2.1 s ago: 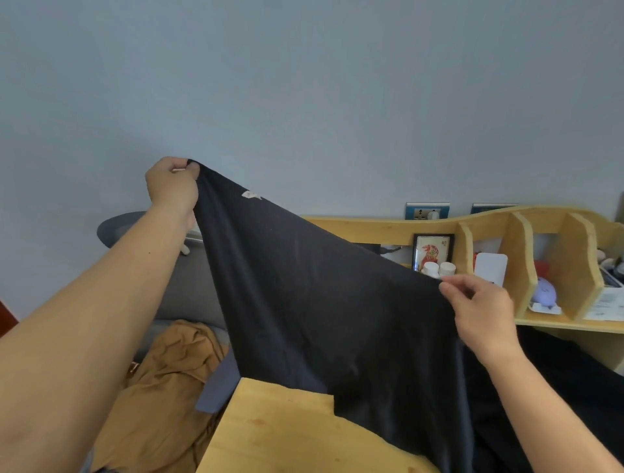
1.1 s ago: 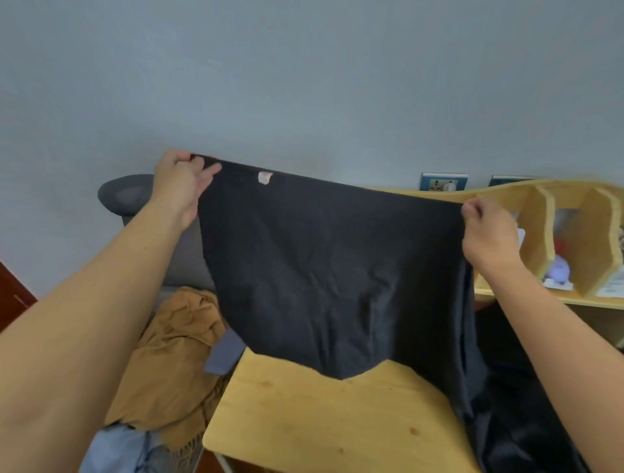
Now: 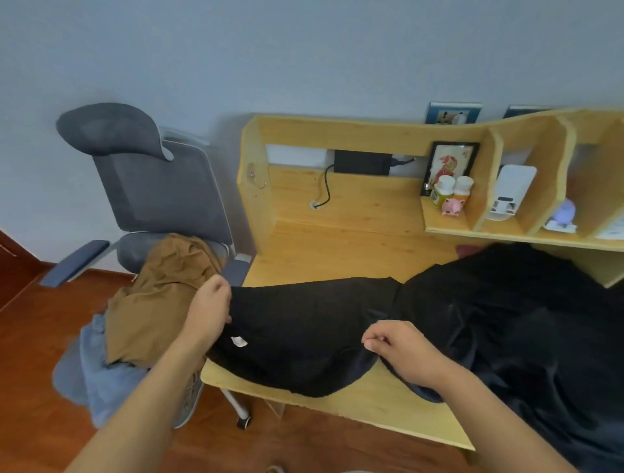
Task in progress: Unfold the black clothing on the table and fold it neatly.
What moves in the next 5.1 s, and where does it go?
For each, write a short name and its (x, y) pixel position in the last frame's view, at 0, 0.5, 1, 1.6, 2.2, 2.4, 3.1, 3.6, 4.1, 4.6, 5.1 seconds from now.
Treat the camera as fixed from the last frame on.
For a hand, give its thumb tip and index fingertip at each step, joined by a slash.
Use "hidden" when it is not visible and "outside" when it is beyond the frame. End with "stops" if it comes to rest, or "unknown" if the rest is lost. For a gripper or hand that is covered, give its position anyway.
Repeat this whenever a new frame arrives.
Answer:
black cloth garment: (439, 327) (467, 327) (453, 334) (457, 316) (457, 293) (449, 291) (382, 272) (378, 270) (428, 294) (412, 280) (404, 286)
left hand: (226, 292)/(227, 300) (350, 313)/(336, 316) (340, 241)/(328, 250) (316, 179)/(304, 186) (314, 159)/(302, 167) (308, 151)/(296, 161) (323, 111)/(312, 124) (281, 103)/(273, 114) (266, 143)/(264, 153) (258, 96)/(254, 107) (271, 81)/(267, 94)
right hand: (367, 339)/(364, 350) (339, 302)/(333, 313) (392, 283)/(389, 284) (498, 232)/(516, 216) (509, 195)/(488, 174) (491, 195)/(491, 187) (379, 298)/(386, 294) (402, 279)/(401, 288) (480, 250)/(467, 255) (440, 252)/(443, 268) (417, 249)/(424, 265)

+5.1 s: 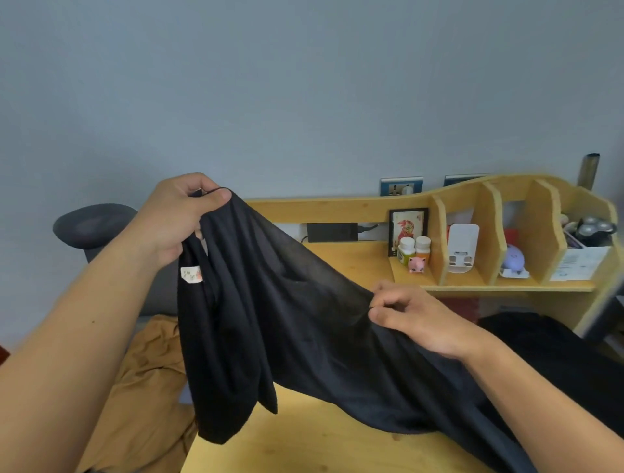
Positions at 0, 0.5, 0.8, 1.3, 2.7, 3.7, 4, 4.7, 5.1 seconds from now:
black cloth garment: (356, 351) (350, 315) (353, 314) (352, 302) (351, 293) (342, 331) (355, 329) (349, 343) (333, 333)
left hand: (229, 191)/(225, 201) (231, 166)/(225, 176) (248, 165)/(240, 177) (246, 175)/(240, 186) (256, 139)/(246, 144) (225, 144)/(218, 149) (200, 185)/(196, 191) (215, 265)/(214, 274) (194, 255)/(195, 263)
right hand: (367, 314)/(374, 329) (393, 283)/(380, 272) (398, 270)/(363, 240) (420, 236)/(419, 235) (426, 284)/(414, 274) (368, 367)/(377, 362) (421, 308)/(419, 313) (467, 265)/(463, 274) (393, 262)/(387, 279)

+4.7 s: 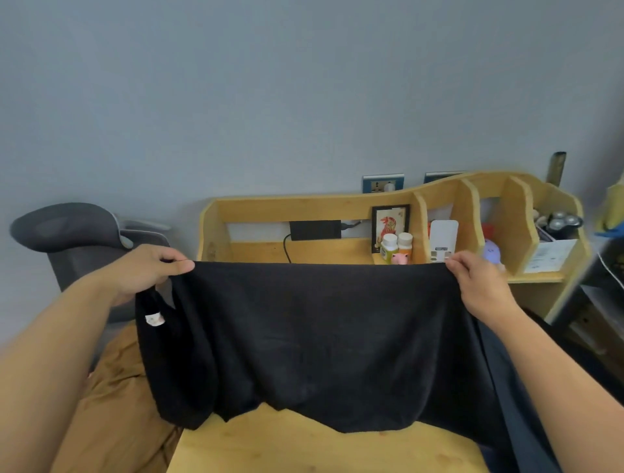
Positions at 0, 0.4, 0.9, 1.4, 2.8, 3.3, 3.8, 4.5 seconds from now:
black cloth garment: (336, 341) (320, 332) (320, 352) (343, 372) (443, 353) (436, 342) (401, 333) (507, 322)
left hand: (195, 266)/(193, 276) (171, 256)/(173, 264) (163, 265)/(163, 273) (323, 313)/(315, 310) (329, 253)/(317, 262) (334, 237)/(316, 248) (333, 234)/(324, 248) (384, 215)/(385, 230)
right hand: (450, 260)/(446, 269) (381, 259)/(376, 276) (416, 262)/(417, 271) (311, 296)/(309, 305) (476, 435)/(464, 419) (436, 402)/(450, 400) (570, 382)/(563, 356) outside

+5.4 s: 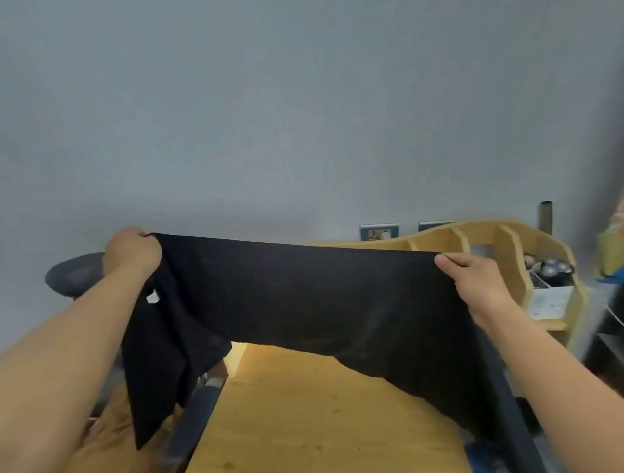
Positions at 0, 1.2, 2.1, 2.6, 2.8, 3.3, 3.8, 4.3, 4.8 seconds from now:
black cloth garment: (307, 307) (311, 444) (305, 353) (312, 373) (316, 396) (325, 447) (346, 457) outside outside
left hand: (145, 242)/(151, 250) (304, 356)/(281, 367) (240, 253)/(234, 257) (241, 290)/(231, 298) (244, 330)/(227, 334) (276, 429)/(286, 427) (363, 408)/(349, 373) (326, 398)/(333, 401) (369, 419)/(365, 379)
right hand: (436, 258)/(430, 255) (298, 344)/(289, 346) (404, 349)/(397, 337) (414, 332)/(410, 332) (424, 331)/(417, 329) (394, 369)/(383, 368) (355, 367)/(346, 380) (381, 414)/(366, 388) (380, 401)/(369, 393)

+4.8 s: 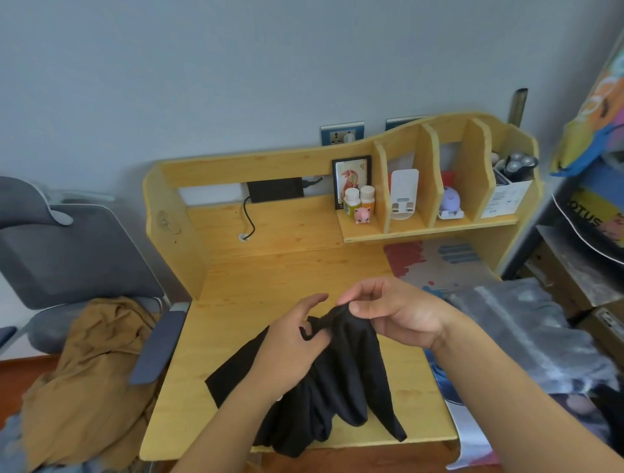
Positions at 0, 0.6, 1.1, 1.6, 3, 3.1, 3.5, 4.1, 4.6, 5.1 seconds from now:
black cloth garment: (322, 380) (326, 363) (324, 380) (339, 389) (367, 374) (368, 376) (349, 374) (335, 392) (331, 396) (301, 281)
left hand: (335, 326)/(330, 289) (304, 299)/(319, 302) (303, 308)/(319, 312) (347, 327)/(351, 344) (345, 390)/(354, 393) (343, 371)/(349, 389) (334, 345)/(341, 358) (337, 317)/(349, 323) (340, 315)/(354, 324) (207, 195)/(206, 197)
right hand: (347, 309)/(334, 302) (367, 293)/(353, 282) (354, 330)/(347, 318) (344, 294)/(341, 294) (421, 228)/(422, 238) (402, 241)/(398, 247) (386, 264)/(383, 274) (345, 307)/(335, 317) (337, 325)/(334, 330) (473, 125)/(470, 137)

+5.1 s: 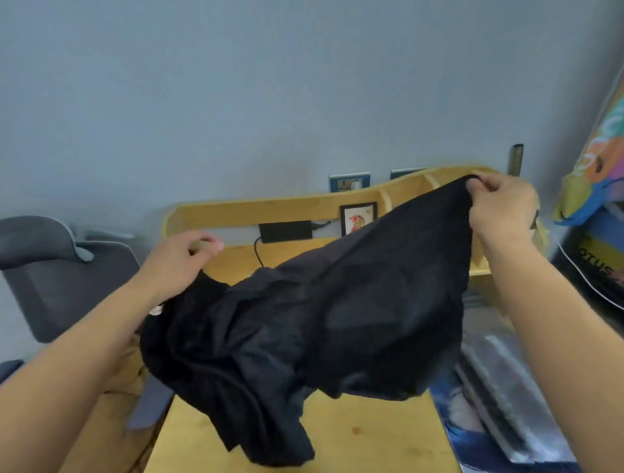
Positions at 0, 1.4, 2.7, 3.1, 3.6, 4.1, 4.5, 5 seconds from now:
black cloth garment: (307, 327) (370, 370) (383, 364) (381, 382) (329, 331) (297, 295) (309, 383) (285, 425)
left hand: (222, 241)/(221, 242) (359, 318)/(360, 319) (405, 377)/(382, 398) (366, 375)/(352, 383) (251, 278)/(242, 301) (232, 275)/(200, 290) (237, 370)/(238, 359) (297, 347)/(308, 334)
right hand: (469, 183)/(467, 193) (416, 195)/(410, 204) (477, 179)/(461, 184) (491, 167)/(475, 165) (459, 192)/(449, 190) (489, 225)/(479, 218) (503, 333)/(489, 335) (346, 323)/(344, 315)

